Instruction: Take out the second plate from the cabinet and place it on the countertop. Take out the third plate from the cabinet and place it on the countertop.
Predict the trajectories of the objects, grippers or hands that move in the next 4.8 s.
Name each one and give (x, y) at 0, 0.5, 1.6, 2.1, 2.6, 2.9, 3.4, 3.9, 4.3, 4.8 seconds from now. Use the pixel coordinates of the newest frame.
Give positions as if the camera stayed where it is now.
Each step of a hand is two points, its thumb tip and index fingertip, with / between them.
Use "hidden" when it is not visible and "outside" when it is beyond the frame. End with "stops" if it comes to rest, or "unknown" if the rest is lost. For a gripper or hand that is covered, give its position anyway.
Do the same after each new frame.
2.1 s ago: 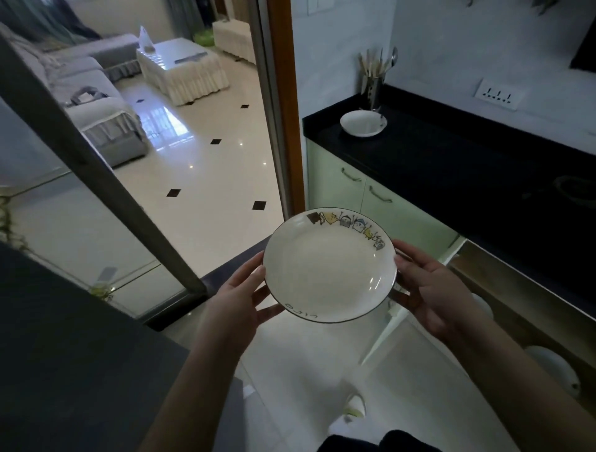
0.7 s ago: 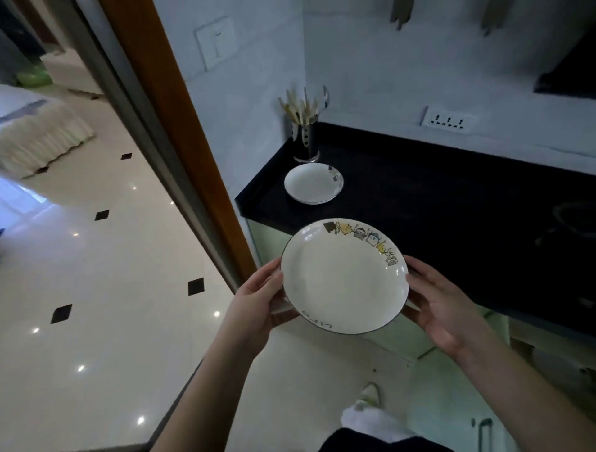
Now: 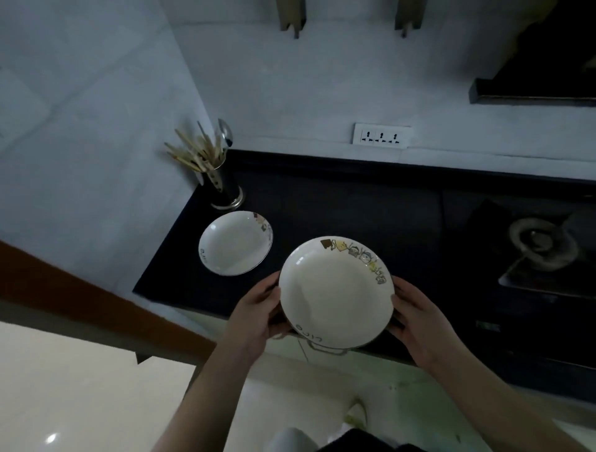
white plate with cartoon rim: (336, 292) (341, 262) (352, 263) stops
left hand: (280, 289)/(283, 273) (298, 252)/(301, 239) (313, 255)/(314, 241) (314, 255)/(315, 245) (304, 247)/(303, 242) (318, 264)/(314, 250) (357, 288)/(352, 258) (312, 319)/(323, 286) (359, 403)/(391, 355) outside
right hand: (389, 296)/(384, 279) (381, 267)/(382, 253) (389, 268)/(392, 258) (387, 270)/(390, 259) (396, 263)/(401, 256) (382, 276)/(384, 267) (383, 295)/(388, 269) (381, 348)/(405, 319) outside outside

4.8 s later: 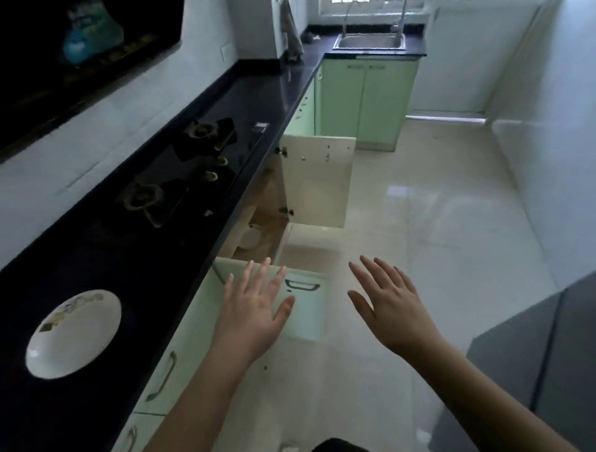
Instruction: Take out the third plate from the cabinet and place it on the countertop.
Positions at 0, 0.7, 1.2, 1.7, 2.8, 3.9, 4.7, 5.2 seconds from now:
left hand: (291, 296)/(283, 263) (352, 279)/(346, 247) (355, 232)/(351, 209) (390, 187)/(382, 172) (303, 149)/(285, 151) (296, 189)/(278, 200) (264, 229)/(253, 238) (261, 265)/(251, 271)
right hand: (354, 290)/(352, 261) (415, 288)/(420, 261) (408, 242)/(418, 222) (436, 186)/(437, 172) (321, 128)/(311, 125) (295, 169)/(276, 170) (265, 219)/(251, 220) (261, 250)/(249, 252)

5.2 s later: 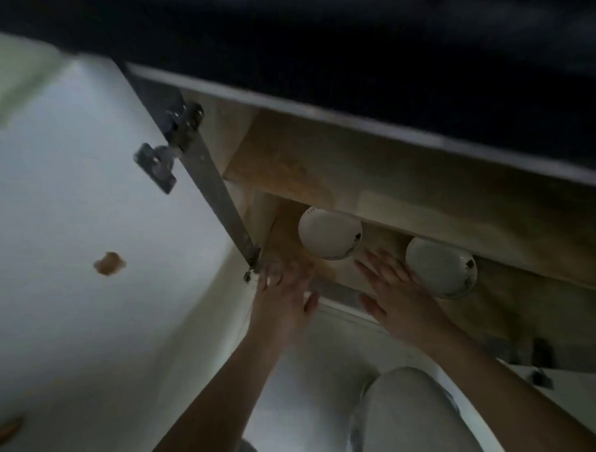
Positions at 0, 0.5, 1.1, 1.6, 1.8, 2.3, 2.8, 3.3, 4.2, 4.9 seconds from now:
white plate with cartoon rim: (330, 232) (330, 232) (330, 232) (330, 237) (330, 239) (329, 249) (324, 254) (326, 302) hidden hidden
left hand: (316, 293)/(308, 268) (319, 272)/(321, 245) (306, 248)/(304, 230) (290, 229)/(293, 227) (287, 224)/(297, 224) (287, 227)/(302, 237) (287, 248)/(293, 246) (290, 314)/(287, 297) unknown
right hand: (359, 293)/(356, 259) (360, 286)/(359, 263) (350, 255)/(351, 237) (364, 233)/(358, 230) (370, 234)/(358, 236) (371, 239)/(355, 243) (359, 254)/(355, 247) (377, 301)/(371, 290) unknown

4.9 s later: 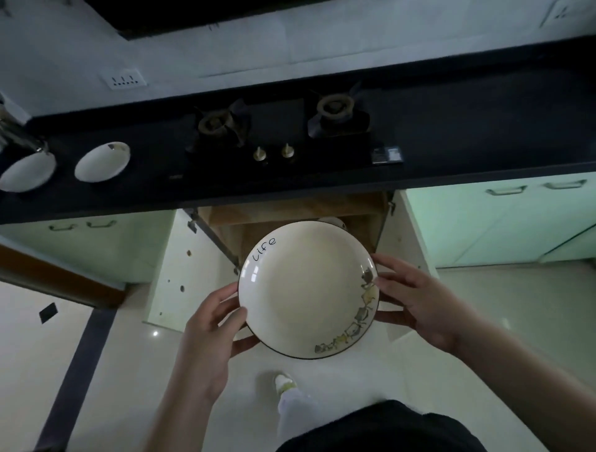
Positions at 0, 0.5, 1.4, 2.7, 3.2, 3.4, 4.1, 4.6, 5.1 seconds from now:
white plate with cartoon rim: (308, 289) (333, 301) outside outside outside (577, 89) (474, 106) (461, 109) (454, 111)
left hand: (243, 309)/(243, 283) (257, 303)/(259, 275) (494, 283)/(513, 258) (570, 143)/(572, 124) (564, 106)/(564, 87) (520, 105)/(516, 87) (437, 115)/(436, 102) (431, 119)/(428, 106) (424, 120)/(420, 110)
right hand: (373, 281)/(362, 258) (413, 303)/(404, 276) outside outside outside outside (510, 105)/(507, 96) (493, 107)/(486, 101) (484, 107)/(478, 102)

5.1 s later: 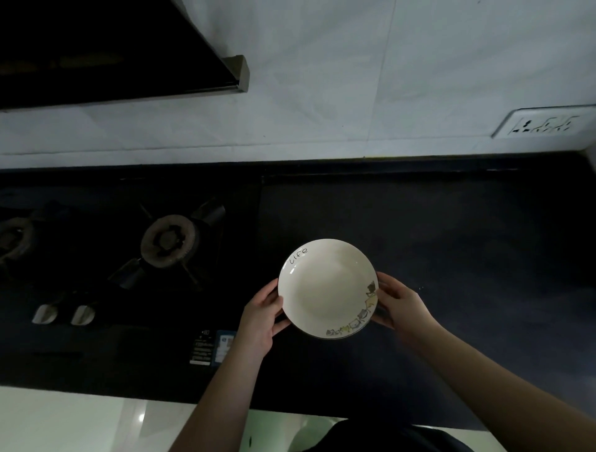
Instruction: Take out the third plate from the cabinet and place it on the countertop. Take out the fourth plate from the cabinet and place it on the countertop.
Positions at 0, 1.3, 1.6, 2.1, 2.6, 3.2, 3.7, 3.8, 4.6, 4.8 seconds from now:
left hand: (283, 296)/(280, 276) (279, 289)/(277, 269) (268, 298)/(265, 285) (304, 374)/(297, 331) outside/(338, 436) outside unknown
right hand: (373, 288)/(369, 275) (370, 289)/(367, 276) (383, 295)/(386, 289) (377, 384)/(384, 342) outside/(455, 448) outside unknown

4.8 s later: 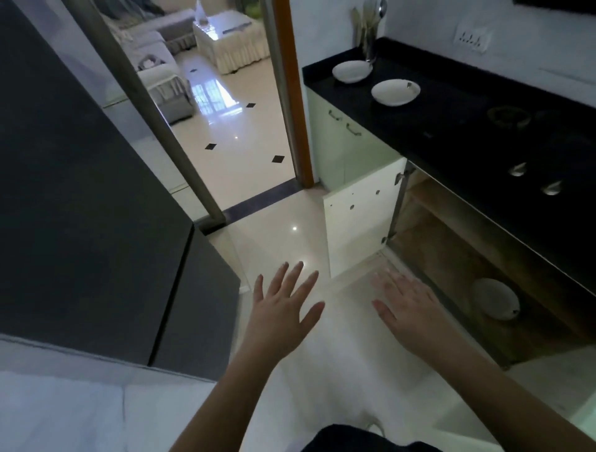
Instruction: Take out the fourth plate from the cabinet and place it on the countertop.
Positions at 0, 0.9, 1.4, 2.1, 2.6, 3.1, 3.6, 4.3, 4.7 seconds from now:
left hand: (321, 302)/(315, 268) (416, 245)/(428, 228) (432, 237)/(446, 222) (451, 232)/(463, 224) (467, 257)/(479, 247) (461, 280)/(469, 271) (461, 292)/(472, 286) (472, 290)/(481, 283) (475, 276)/(475, 275)
right hand: (377, 298)/(379, 270) (447, 278)/(469, 265) (463, 263)/(487, 256) (473, 253)/(493, 250) (487, 271)/(501, 267) (494, 306)/(506, 299) (483, 308)/(494, 303) (508, 313)/(516, 313) (515, 312)/(512, 315)

